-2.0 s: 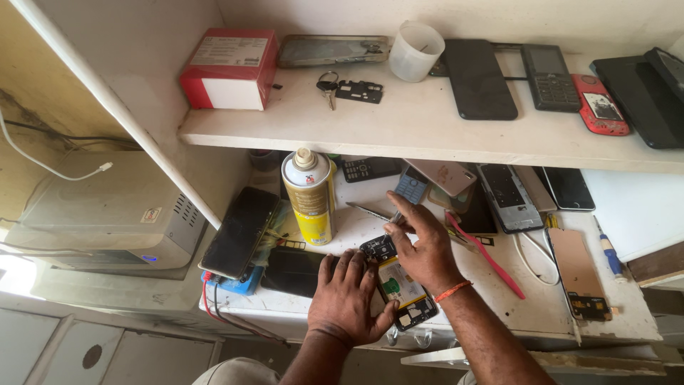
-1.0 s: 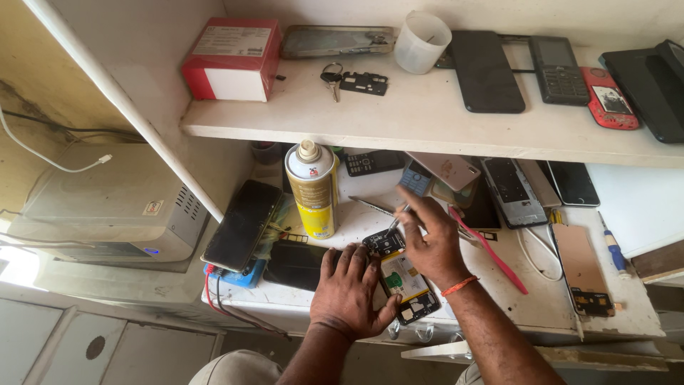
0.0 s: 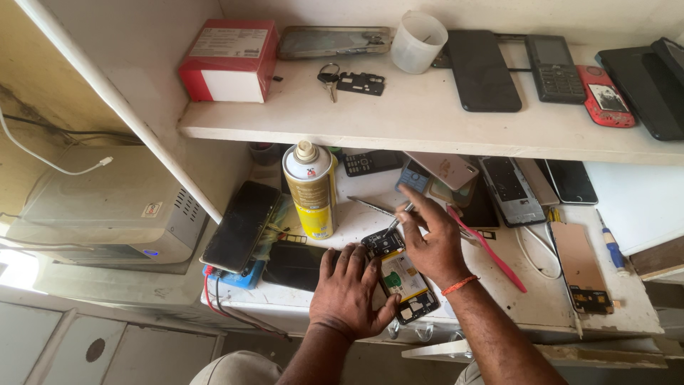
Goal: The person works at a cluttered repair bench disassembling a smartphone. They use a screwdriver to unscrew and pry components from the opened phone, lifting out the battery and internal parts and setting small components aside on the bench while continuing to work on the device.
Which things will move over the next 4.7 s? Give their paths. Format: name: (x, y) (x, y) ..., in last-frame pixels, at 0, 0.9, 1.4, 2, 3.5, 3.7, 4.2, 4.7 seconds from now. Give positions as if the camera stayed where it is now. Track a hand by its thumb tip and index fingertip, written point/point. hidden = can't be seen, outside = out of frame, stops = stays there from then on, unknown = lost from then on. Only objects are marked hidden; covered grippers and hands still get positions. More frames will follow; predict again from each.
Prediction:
small silver screwdriver: (402, 214) (403, 215) (403, 216) (403, 213) (413, 238) (412, 239) (416, 235) (416, 229)
right hand: (401, 215)/(403, 186) (404, 217)/(405, 184) (403, 219)/(402, 189) (395, 220)/(397, 187) (401, 251)/(400, 230) (402, 249)/(411, 241) (404, 243)/(406, 240) (405, 242)/(404, 241)

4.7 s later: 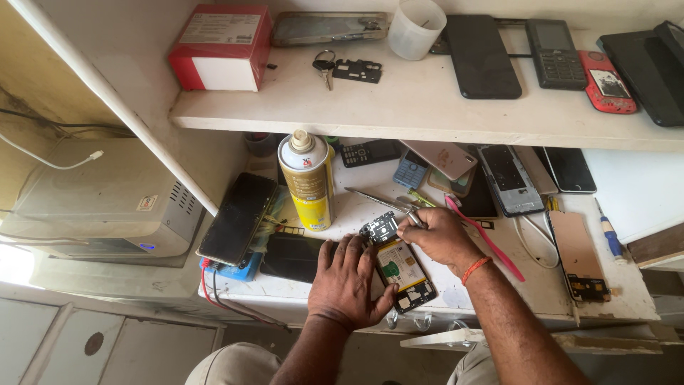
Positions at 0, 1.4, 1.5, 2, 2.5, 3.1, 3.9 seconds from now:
small silver screwdriver: (415, 219) (493, 223) (492, 224) (489, 223) (487, 221) (461, 225) (402, 243)
black motherboard cover plate: (381, 228) (472, 255) (472, 258) (462, 255) (456, 259) stops
right hand: (403, 233)/(402, 231) (492, 242)/(498, 247) (490, 242)/(498, 249) (473, 243)/(487, 241) (478, 238)/(480, 237) (458, 230)/(455, 217) (404, 247)/(403, 239)

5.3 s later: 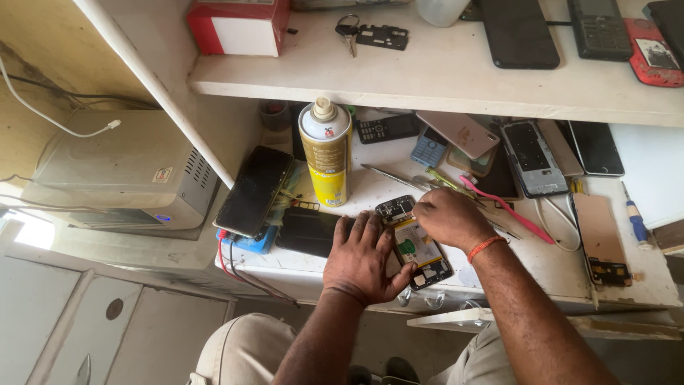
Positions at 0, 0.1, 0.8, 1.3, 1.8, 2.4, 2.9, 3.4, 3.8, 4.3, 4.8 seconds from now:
small silver screwdriver: hidden hidden (427, 214) (424, 180) (424, 184) (414, 177) (425, 181) (433, 178) (428, 180) stops
right hand: (420, 209)/(422, 215) (417, 207)/(420, 217) (422, 202)/(419, 211) (452, 155)/(426, 172) (453, 136)/(412, 161) (417, 137)/(391, 172) (471, 122)/(412, 163) (481, 123)/(417, 160) (472, 126)/(412, 163) (468, 129)/(410, 164) (459, 129)/(405, 168)

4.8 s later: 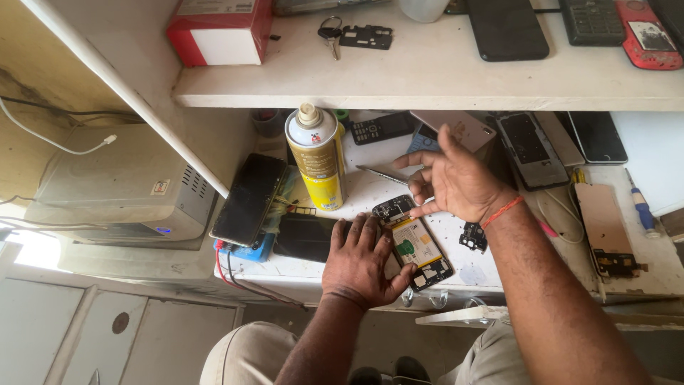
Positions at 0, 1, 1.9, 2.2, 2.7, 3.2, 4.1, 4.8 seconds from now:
small silver screwdriver: (419, 184) (430, 176) (433, 209) (441, 202) (442, 203) (440, 203) (433, 221) (432, 221)
yellow-edged phone battery: (416, 242) (416, 242) (416, 246) (412, 236) (409, 231) (406, 231) (407, 238) (405, 239)
left hand: (410, 268)/(385, 225) (410, 267)/(382, 224) (397, 267)/(380, 223) (400, 266)/(380, 226) (404, 262)/(378, 219) (403, 258)/(376, 224) stops
right hand: (450, 128)/(399, 169) (415, 184)/(410, 182) (420, 212)/(424, 214) (426, 209)/(426, 208) (436, 204)/(429, 203) (434, 204)/(427, 205) (438, 226)/(423, 220) (442, 223)/(430, 220)

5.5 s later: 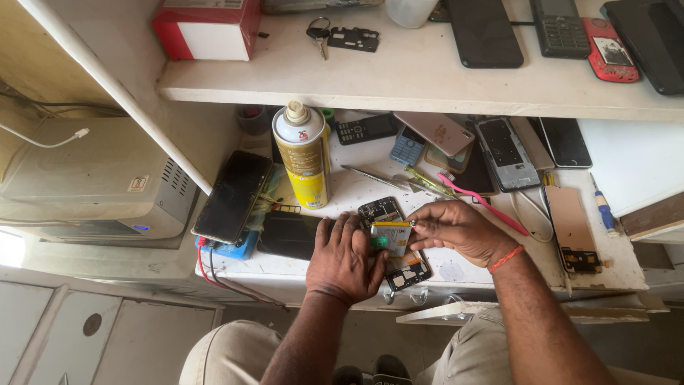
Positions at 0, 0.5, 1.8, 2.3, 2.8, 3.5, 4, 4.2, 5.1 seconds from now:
small silver screwdriver: (415, 224) (402, 220) hidden hidden hidden (419, 254) (422, 243) (409, 256) hidden
yellow-edged phone battery: (390, 238) (386, 237) (480, 196) stops
left hand: (383, 252)/(358, 227) (382, 254)/(359, 225) (386, 263)/(366, 224) (389, 261)/(373, 224) (386, 260)/(371, 224) (384, 265)/(363, 227) (375, 265)/(368, 225) stops
right hand: (422, 226)/(408, 222) (399, 220)/(400, 226) (492, 170)/(490, 174) unknown

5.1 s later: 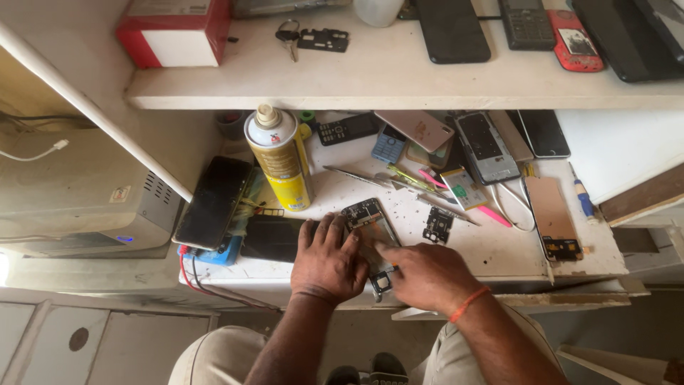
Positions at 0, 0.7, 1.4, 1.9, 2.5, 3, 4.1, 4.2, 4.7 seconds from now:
small silver screwdriver: hidden hidden hidden (420, 242) (403, 246) (475, 220) hidden hidden hidden
right hand: (397, 275)/(380, 250) (382, 271)/(375, 254) (396, 269)/(378, 235) (411, 246)/(406, 243) (404, 246)/(410, 248) (473, 223)/(470, 220) (373, 182)/(372, 177) (355, 179)/(356, 175) (401, 183)/(405, 179)

